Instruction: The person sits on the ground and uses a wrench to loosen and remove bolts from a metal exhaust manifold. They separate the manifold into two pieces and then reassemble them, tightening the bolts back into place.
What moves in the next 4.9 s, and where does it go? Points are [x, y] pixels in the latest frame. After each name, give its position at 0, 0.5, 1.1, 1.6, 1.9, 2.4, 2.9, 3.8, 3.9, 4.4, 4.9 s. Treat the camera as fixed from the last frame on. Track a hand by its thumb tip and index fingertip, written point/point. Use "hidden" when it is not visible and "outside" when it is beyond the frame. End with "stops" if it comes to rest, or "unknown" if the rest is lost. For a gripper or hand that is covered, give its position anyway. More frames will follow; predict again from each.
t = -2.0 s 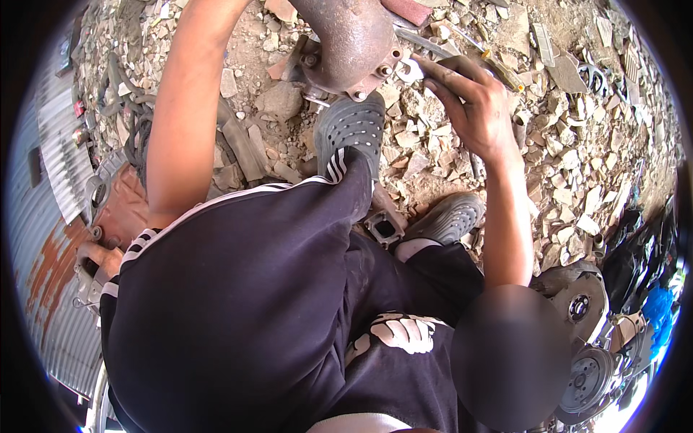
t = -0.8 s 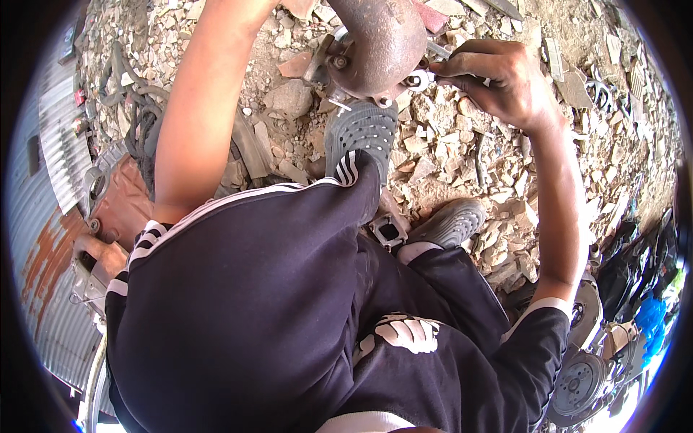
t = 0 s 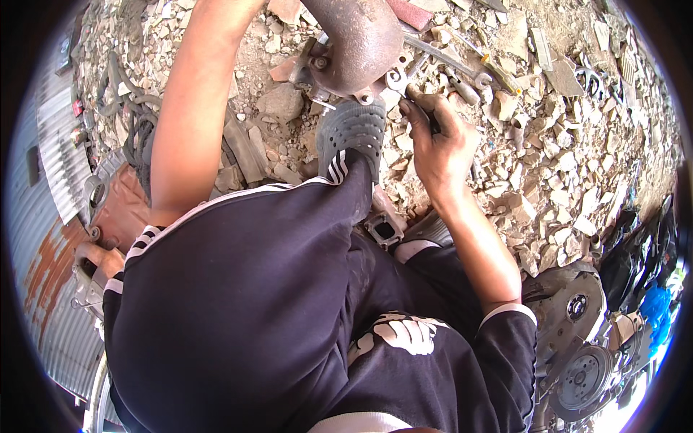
silver combination wrench: [417, 106] [397, 112] [437, 101] [436, 75] [436, 66] [422, 79] [387, 111] [433, 80] [432, 76] [423, 73] [387, 123]
right hand: [404, 106]/[413, 98] [391, 109]/[403, 104] [425, 102]/[429, 99] [423, 81]/[426, 71] [421, 63]/[433, 49] [404, 82]/[423, 73] [388, 89]/[379, 94] [429, 85]/[420, 60] [428, 83]/[415, 60] [420, 73]/[412, 56] [385, 107]/[365, 120]

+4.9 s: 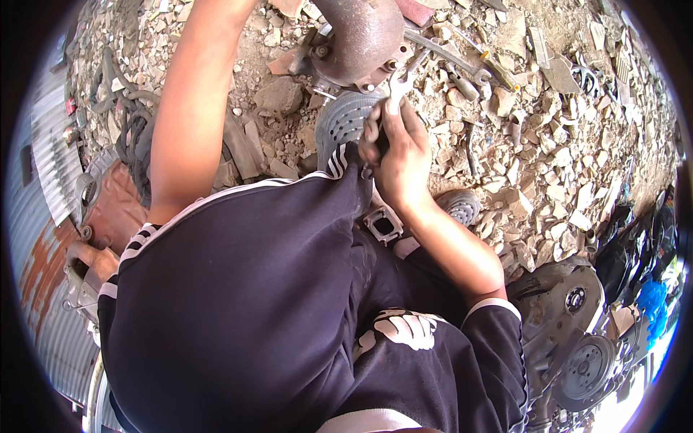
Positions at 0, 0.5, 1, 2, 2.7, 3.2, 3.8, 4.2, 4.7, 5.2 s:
silver combination wrench: [392, 114] [437, 73] [431, 57] [421, 109] [429, 63] [418, 83] [415, 99] [473, 85] [406, 29] [415, 23]
rusty exhaust manifold: [362, 31] [356, 31] [359, 30] [353, 31] [355, 28] [354, 33] [364, 27] [350, 21] [348, 16] [353, 15]
left hand: outside outside outside outside outside outside outside outside [312, 54]/[305, 40] [313, 63]/[313, 37]
right hand: [390, 98]/[369, 111] [422, 75]/[433, 72] [412, 58]/[421, 54] [409, 96]/[405, 115] [411, 64]/[421, 56] [400, 77]/[410, 84] [403, 82]/[396, 104] [447, 90]/[455, 90] [349, 33]/[388, 19] [362, 29]/[389, 7]

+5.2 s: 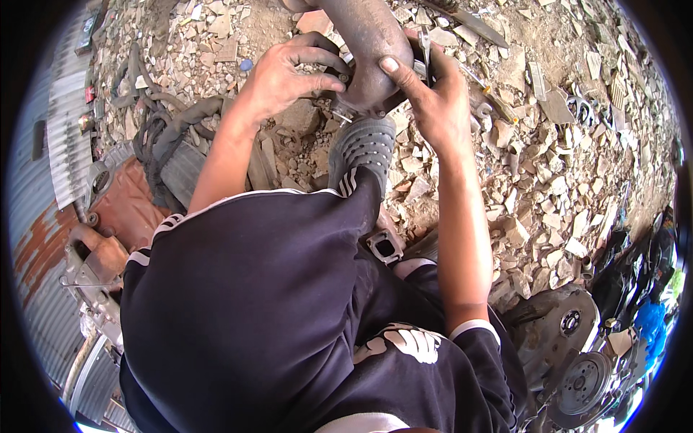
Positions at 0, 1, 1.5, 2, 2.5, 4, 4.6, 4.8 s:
silver combination wrench: [427, 61] [431, 63] [436, 61] [438, 63] [439, 62] [436, 20] [433, 15] [340, 114]
rusty exhaust manifold: [375, 50] [377, 51] [380, 50] [382, 51] [383, 51] [403, 51] [391, 50] [407, 52]
left hand: [337, 89]/[338, 66] [337, 88]/[336, 73] [339, 79]/[341, 65] [341, 85]/[342, 68] [346, 85]/[339, 74] outside outside outside
right hand: [383, 64]/[405, 45] [383, 67]/[406, 44] [388, 68]/[407, 44] [389, 69]/[408, 48] [393, 67]/[408, 51] [470, 19]/outside outside [326, 142]/[293, 129]

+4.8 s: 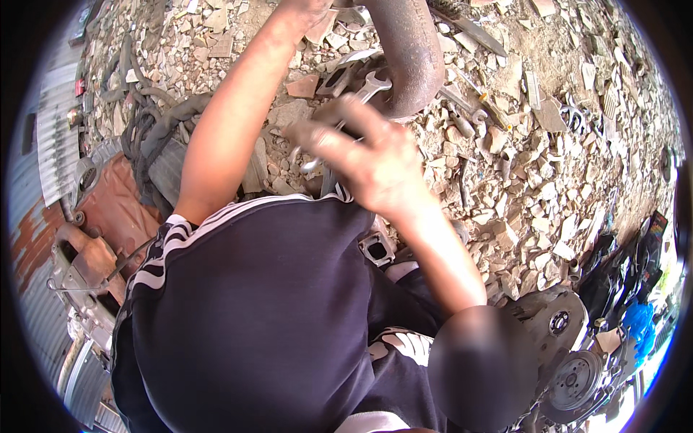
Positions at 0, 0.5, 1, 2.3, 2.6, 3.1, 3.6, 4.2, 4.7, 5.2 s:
silver combination wrench: [344, 117] [335, 122] [331, 112] [309, 96] [301, 92] [331, 39] [285, 69] [301, 93] [316, 57] [282, 69]
left hand: outside outside outside [275, 106]/[283, 88] [272, 99]/[270, 98] [320, 15]/[317, 4] [236, 61]/[239, 52] [256, 94]/[257, 88] [300, 33]/[295, 37] [238, 65]/[251, 59]
right hand: [328, 145]/[295, 131] [307, 159]/[289, 134] [305, 136]/[310, 125] [278, 113]/[282, 82] [346, 152]/[353, 101] [394, 44]/[430, 21] [394, 46]/[429, 22] [394, 48]/[428, 26] [401, 38]/[433, 17] [401, 39]/[435, 20]

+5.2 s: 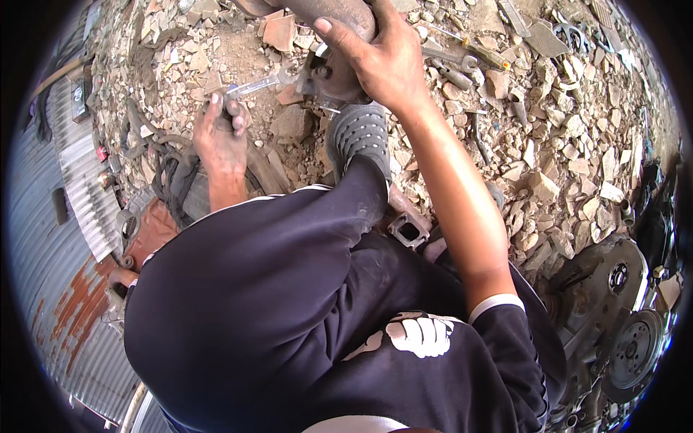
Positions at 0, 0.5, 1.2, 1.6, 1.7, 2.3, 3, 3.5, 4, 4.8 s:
silver combination wrench: [252, 87] [286, 106] [283, 112] [274, 97] [265, 88] [248, 81] [275, 89] [268, 62] [267, 110] [295, 96]
left hand: [212, 98]/[223, 89] [256, 131]/[258, 125] [261, 137]/[259, 138] [245, 109]/[241, 108] [237, 90]/[233, 89] [213, 80]/[214, 74] [239, 95]/[246, 82] [224, 54]/[234, 48] [236, 72]/[255, 70] [319, 87]/[304, 69]

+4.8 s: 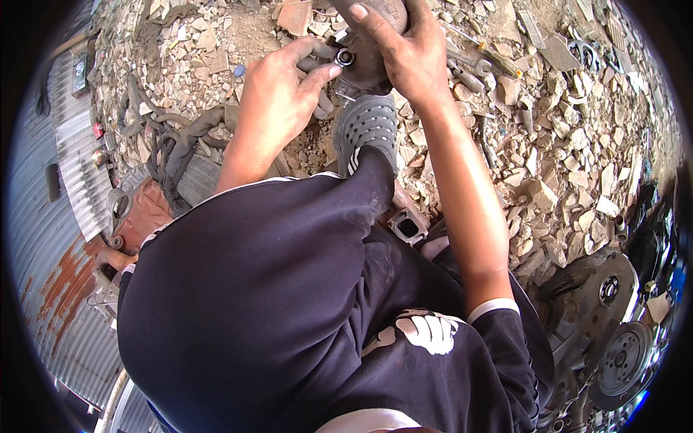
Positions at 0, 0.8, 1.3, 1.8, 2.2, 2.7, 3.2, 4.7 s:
silver combination wrench: [309, 80] [301, 55] [290, 63] [318, 89] [302, 75] [300, 44] [295, 55] [299, 52]
left hand: [336, 73]/[320, 54] [318, 57]/[324, 44] [308, 66]/[320, 42] [340, 79]/[333, 55] [333, 69]/[330, 51] [322, 56]/[327, 45] [307, 57]/[318, 36] [309, 53]/[330, 41]

